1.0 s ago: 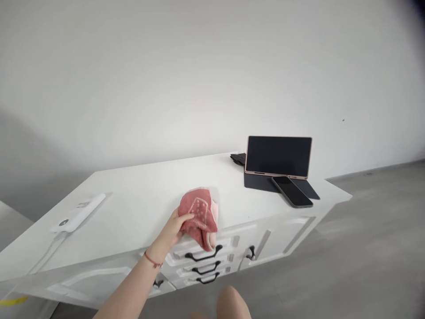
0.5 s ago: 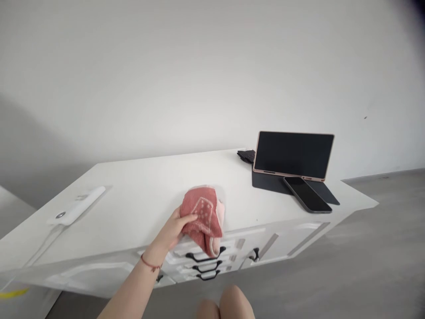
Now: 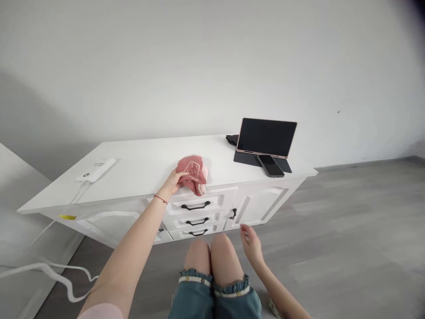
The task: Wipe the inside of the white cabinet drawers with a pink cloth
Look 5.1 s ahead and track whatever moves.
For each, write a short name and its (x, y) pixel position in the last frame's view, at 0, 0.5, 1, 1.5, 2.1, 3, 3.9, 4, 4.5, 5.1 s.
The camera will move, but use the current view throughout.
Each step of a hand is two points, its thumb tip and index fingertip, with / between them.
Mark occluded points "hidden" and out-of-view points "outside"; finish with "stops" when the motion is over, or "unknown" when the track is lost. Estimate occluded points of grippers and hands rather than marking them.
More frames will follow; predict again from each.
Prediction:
pink patterned cloth: (176, 195) (148, 224) (166, 240) (179, 228) (185, 224) (181, 231) (190, 229) (182, 234) (187, 219) (190, 240)
white drawer with black handle: (195, 203) (196, 206) (206, 228) (201, 267) stops
right hand: (240, 230)/(237, 227) (192, 215)/(189, 212) (192, 248)/(191, 247) (221, 244)/(216, 238) (202, 223)/(194, 224) (212, 219)/(212, 201) (213, 233)/(205, 228) (210, 239)/(196, 235) (203, 248)/(201, 248) (204, 249)/(202, 250)

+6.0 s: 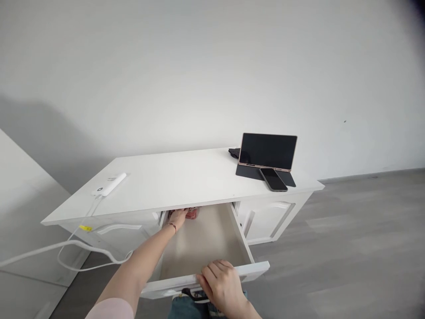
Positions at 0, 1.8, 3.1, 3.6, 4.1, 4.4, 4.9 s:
pink patterned cloth: (191, 213) hidden (225, 255) (160, 235) outside (145, 303) (174, 289)
right hand: (200, 275)/(205, 281) (238, 269)/(240, 260) (238, 273)/(240, 263) (237, 275)/(241, 265) (237, 275)/(240, 265) (240, 274)/(239, 262) (247, 271)/(242, 264)

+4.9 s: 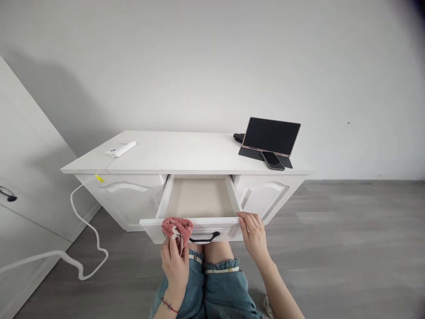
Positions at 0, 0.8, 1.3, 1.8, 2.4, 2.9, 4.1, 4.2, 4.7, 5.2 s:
pink patterned cloth: (177, 229) (235, 229) (230, 242) (171, 242) (175, 230) (223, 229) (152, 238) (153, 241) (128, 267) (155, 262)
white drawer with black handle: (201, 230) (201, 230) (201, 230) (201, 230) (201, 230) (201, 230) (201, 230) (201, 230) (202, 229) (201, 207)
left hand: (184, 242)/(174, 231) (236, 243)/(240, 230) (225, 253)/(233, 245) (168, 253)/(180, 245) (181, 243)/(177, 232) (217, 240)/(223, 228) (149, 252)/(152, 242) (148, 256)/(152, 246) (134, 275)/(129, 265) (155, 266)/(149, 257)
right hand: (241, 220)/(236, 216) (250, 214)/(239, 215) (246, 213)/(238, 213) (245, 215)/(239, 215) (243, 216)/(239, 217) (243, 214)/(239, 215) (240, 218)/(239, 216) (239, 220)/(239, 216) (197, 246)/(190, 240) (197, 214)/(192, 214)

